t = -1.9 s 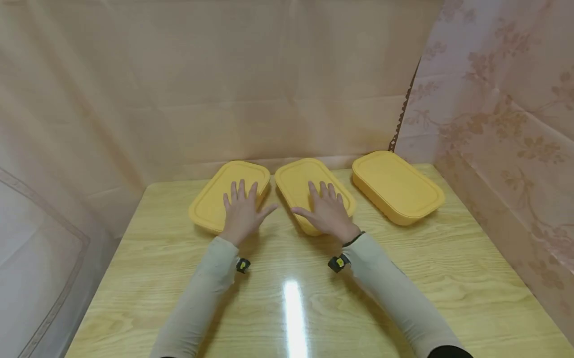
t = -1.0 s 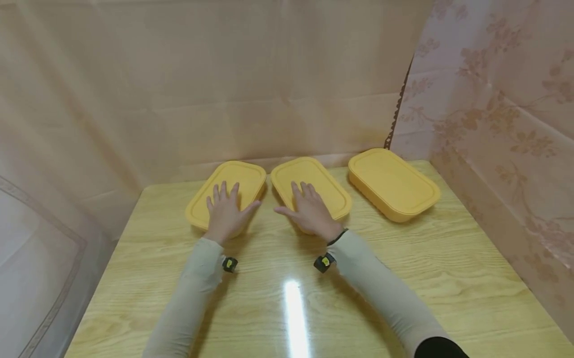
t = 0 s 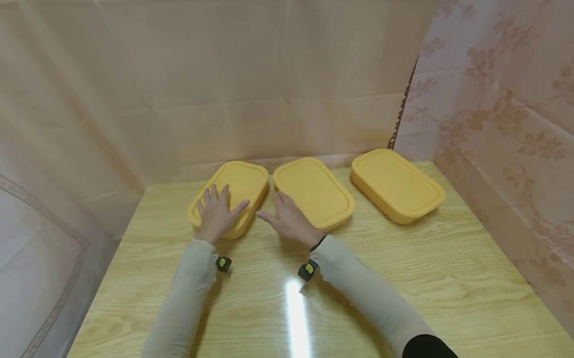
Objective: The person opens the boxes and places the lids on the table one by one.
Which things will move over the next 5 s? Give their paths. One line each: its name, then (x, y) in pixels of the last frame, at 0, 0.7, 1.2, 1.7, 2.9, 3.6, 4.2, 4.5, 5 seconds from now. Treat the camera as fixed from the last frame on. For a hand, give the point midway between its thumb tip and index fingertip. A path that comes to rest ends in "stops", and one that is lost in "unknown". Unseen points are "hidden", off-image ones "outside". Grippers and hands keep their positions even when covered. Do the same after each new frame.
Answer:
left hand: (239, 193) (232, 192) (226, 194) (215, 196) (197, 201) stops
right hand: (267, 200) (260, 201) (256, 204) (250, 208) (245, 211) (245, 211) (244, 213) (245, 211) (246, 207)

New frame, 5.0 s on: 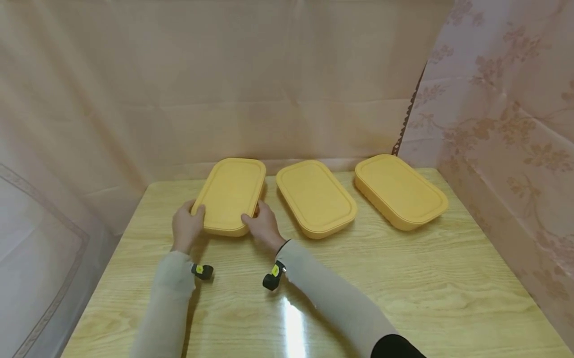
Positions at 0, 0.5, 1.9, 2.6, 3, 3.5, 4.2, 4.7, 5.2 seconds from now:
yellow plastic box: (230, 203) (224, 202) (215, 206) stops
yellow plastic lid: (229, 194) (223, 193) (214, 198) stops
left hand: (200, 202) (194, 203) (184, 210) (182, 210) (183, 209) (183, 208) (183, 207) (186, 208) (198, 210)
right hand: (249, 207) (243, 207) (234, 211) (233, 210) (233, 211) (234, 211) (238, 210) (235, 215) (237, 216)

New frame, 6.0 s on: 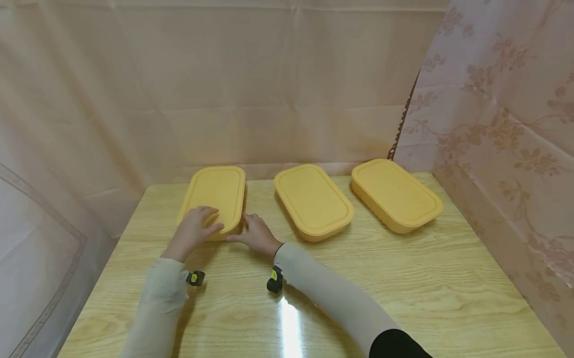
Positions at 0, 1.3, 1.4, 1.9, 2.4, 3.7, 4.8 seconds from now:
left hand: (221, 218) (227, 229) (228, 230) (229, 232) (229, 234) (225, 224) (223, 221)
right hand: (234, 225) (234, 232) (234, 233) (232, 231) (233, 229) (242, 216) (237, 217)

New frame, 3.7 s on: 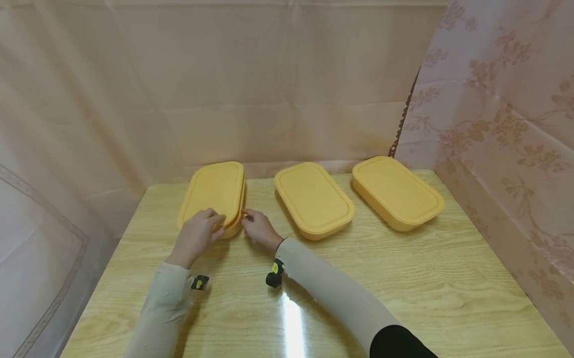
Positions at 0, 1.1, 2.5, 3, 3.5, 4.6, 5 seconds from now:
yellow plastic lid: (212, 197) (210, 195) (201, 184) (196, 182) (189, 179) (175, 183) (174, 186)
left hand: (225, 224) (223, 220) (198, 208) (188, 204) (179, 205) (159, 204) (155, 204)

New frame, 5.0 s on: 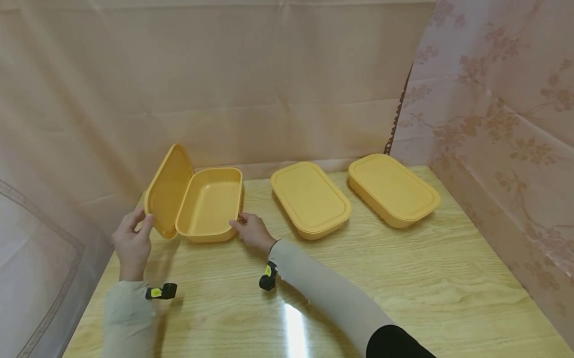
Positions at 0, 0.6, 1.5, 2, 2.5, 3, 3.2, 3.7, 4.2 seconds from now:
yellow plastic lid: (169, 190) (168, 194) (167, 199) (167, 199) (166, 199) (164, 200) (163, 201) (158, 204) (155, 208)
left hand: (150, 209) (150, 213) (152, 219) (149, 219) (146, 218) (141, 218) (138, 219) (129, 226) (124, 235)

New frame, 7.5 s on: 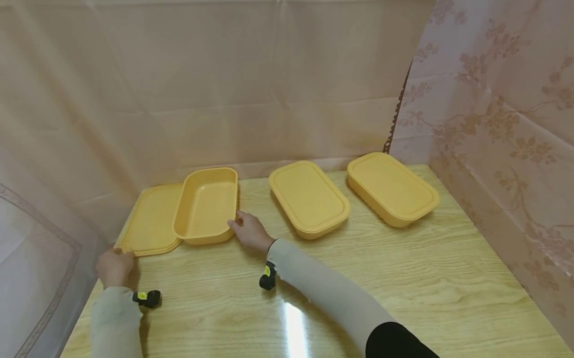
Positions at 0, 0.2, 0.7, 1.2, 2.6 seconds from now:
left hand: (124, 252) (125, 252) (126, 249) (133, 239) (167, 206)
right hand: (234, 215) (234, 216) (234, 216) (236, 213) (238, 202)

